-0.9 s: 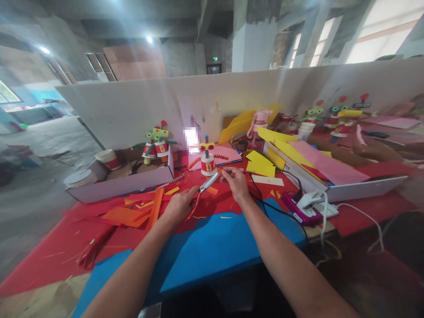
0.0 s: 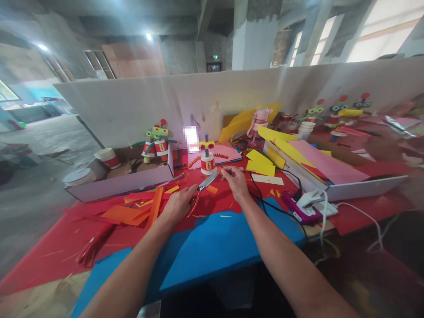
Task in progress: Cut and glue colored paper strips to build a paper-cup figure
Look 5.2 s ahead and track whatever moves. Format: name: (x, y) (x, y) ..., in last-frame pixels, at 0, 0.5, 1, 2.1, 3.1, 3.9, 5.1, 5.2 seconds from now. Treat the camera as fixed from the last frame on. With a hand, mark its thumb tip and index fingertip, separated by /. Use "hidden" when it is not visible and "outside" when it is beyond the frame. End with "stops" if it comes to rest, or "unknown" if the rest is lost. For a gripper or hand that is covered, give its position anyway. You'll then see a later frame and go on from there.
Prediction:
right hand: (222, 170)/(222, 172) (222, 170)/(222, 170) (217, 173)/(218, 174) (217, 174)/(217, 174) (215, 174)/(216, 177) stops

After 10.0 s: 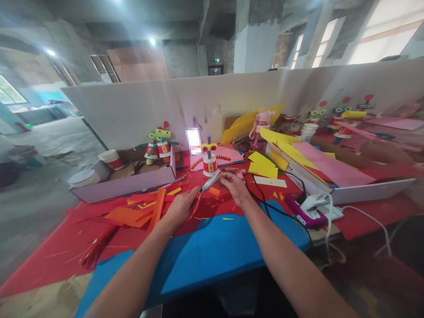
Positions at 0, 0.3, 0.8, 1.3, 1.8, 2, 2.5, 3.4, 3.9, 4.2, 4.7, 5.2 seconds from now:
yellow-handled scissors: (201, 191) (202, 191) (201, 191) (201, 192) (201, 192) (201, 192) (201, 193) (172, 196) (170, 200) stops
left hand: (193, 202)/(201, 191) (193, 202)/(201, 192) (193, 201)/(201, 192) (193, 201)/(201, 192) (193, 201)/(201, 192) (194, 201)/(201, 193) (194, 202)/(202, 195) (168, 202)/(171, 200) (216, 177)/(217, 179) (214, 181)/(214, 185) (212, 183)/(214, 184) (213, 185)/(218, 180)

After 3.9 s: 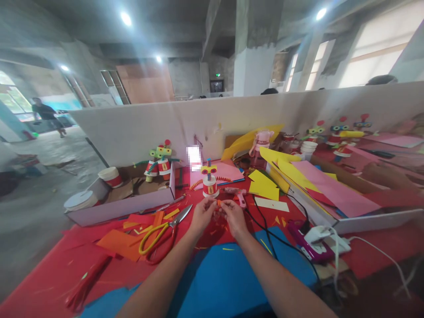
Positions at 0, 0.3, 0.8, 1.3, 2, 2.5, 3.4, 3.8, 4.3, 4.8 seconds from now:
left hand: (217, 201)/(218, 202) (215, 205)/(215, 209) (213, 207)/(214, 208) (214, 209)/(219, 203) (215, 210)/(220, 202) (214, 210)/(219, 203) (216, 210)/(220, 206) stops

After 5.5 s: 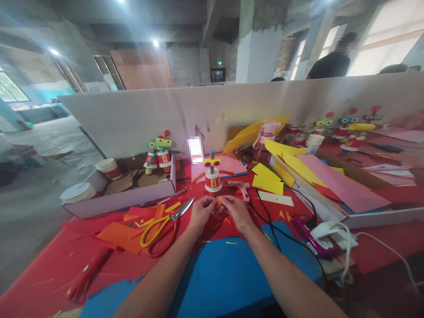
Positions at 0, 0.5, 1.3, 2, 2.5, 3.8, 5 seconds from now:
small orange paper piece: (219, 200) (218, 200) (216, 200) (208, 196) (216, 208) (211, 198) (211, 199)
pink hot glue gun: (242, 187) (242, 187) (242, 187) (242, 187) (242, 187) (240, 186) (237, 202)
left hand: (218, 201)/(218, 203) (220, 202)/(219, 204) (218, 202)/(217, 203) (209, 198)/(210, 198) (214, 213)/(217, 215) (212, 198)/(211, 199) (211, 199)/(209, 201)
right hand: (220, 198)/(218, 202) (220, 199)/(218, 199) (220, 198)/(222, 201) (226, 196)/(226, 199) (227, 194)/(227, 196) (241, 192)/(243, 190) (238, 212)/(237, 208)

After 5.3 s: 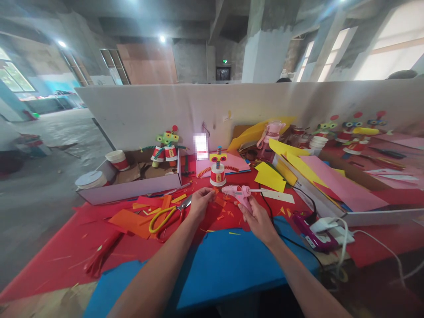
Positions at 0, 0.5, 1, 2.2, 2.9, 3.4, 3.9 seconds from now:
right hand: (240, 204)/(238, 195) (240, 205)/(239, 194) (239, 204)/(239, 192) (239, 205)/(239, 194) (241, 203)/(240, 196) (241, 204)/(239, 194) (243, 199)/(244, 204)

